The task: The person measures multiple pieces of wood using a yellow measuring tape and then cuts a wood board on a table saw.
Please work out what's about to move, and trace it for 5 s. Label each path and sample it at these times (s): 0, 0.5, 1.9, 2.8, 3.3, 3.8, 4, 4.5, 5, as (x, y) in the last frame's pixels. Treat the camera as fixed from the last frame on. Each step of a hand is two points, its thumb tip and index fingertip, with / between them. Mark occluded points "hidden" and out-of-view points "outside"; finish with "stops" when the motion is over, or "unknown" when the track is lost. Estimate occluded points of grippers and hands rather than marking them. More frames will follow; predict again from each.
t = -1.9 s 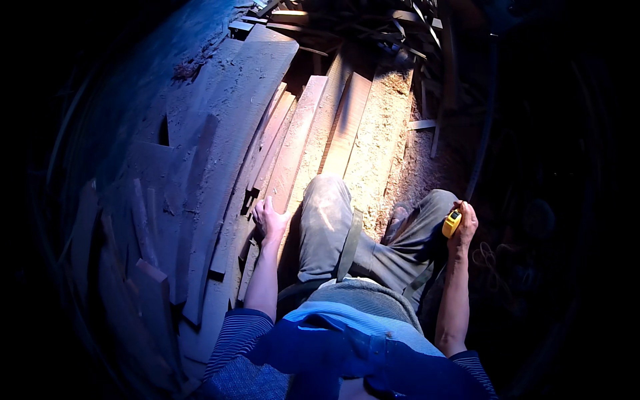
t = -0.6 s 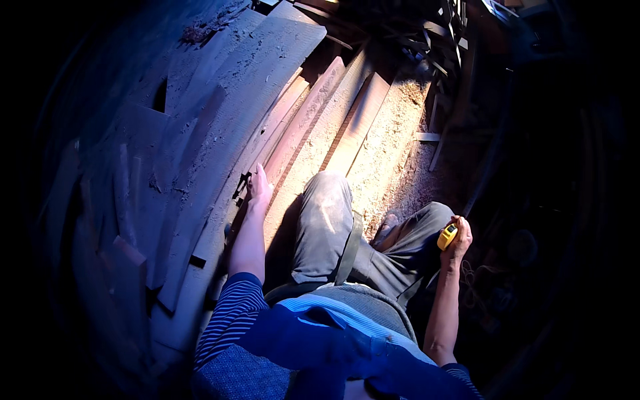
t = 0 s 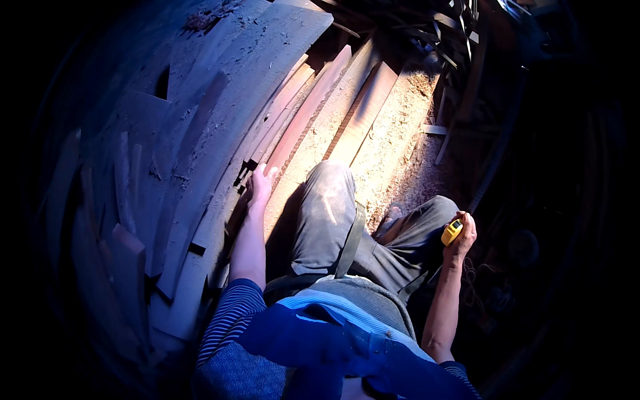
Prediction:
narrow reddish wood plank: (289, 143) (280, 154) stops
thick wide dusty wood board: (270, 135) (242, 169) (271, 140) (255, 106) (256, 99) (272, 164) (272, 169) (278, 170) (287, 160)
left hand: (275, 169)/(265, 167) (258, 174)/(247, 162) (249, 186)/(236, 141) (248, 143)/(232, 108) (251, 135)/(241, 98) (258, 192)/(260, 160) (257, 200)/(256, 166) (267, 199)/(252, 166) (276, 205)/(265, 175)

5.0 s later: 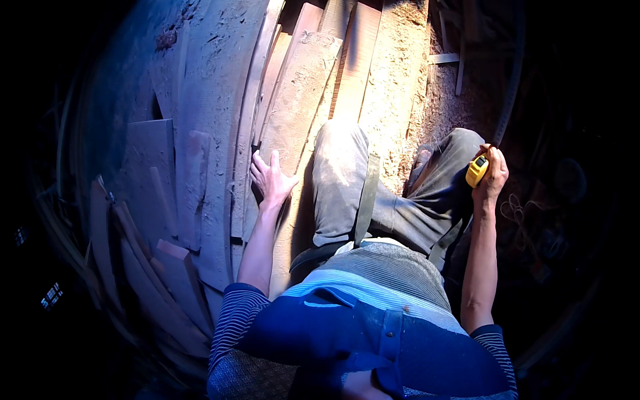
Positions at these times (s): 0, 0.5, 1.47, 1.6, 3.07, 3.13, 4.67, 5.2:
yellow measuring tape: (477, 171) (482, 168) (474, 147) (472, 147) (463, 149) (466, 150) (489, 223) (546, 255)
thick wide dusty wood board: (289, 130) (290, 145) (257, 186) (263, 212) (244, 159) (250, 154) (293, 10) (343, 63)
left hand: (293, 176)/(273, 151) (256, 208)/(240, 210) (199, 259)/(205, 234) (196, 271)/(206, 245) (145, 236)/(145, 195) (144, 227)/(148, 182) outside/(110, 48) (253, 158)/(278, 158)
right hand: (492, 148)/(483, 146) (497, 147)/(488, 143) (488, 128)/(479, 124) (485, 127)/(477, 124) (479, 128)/(470, 127) (480, 129)/(471, 128) (500, 199)/(492, 204) (557, 233)/(549, 239)

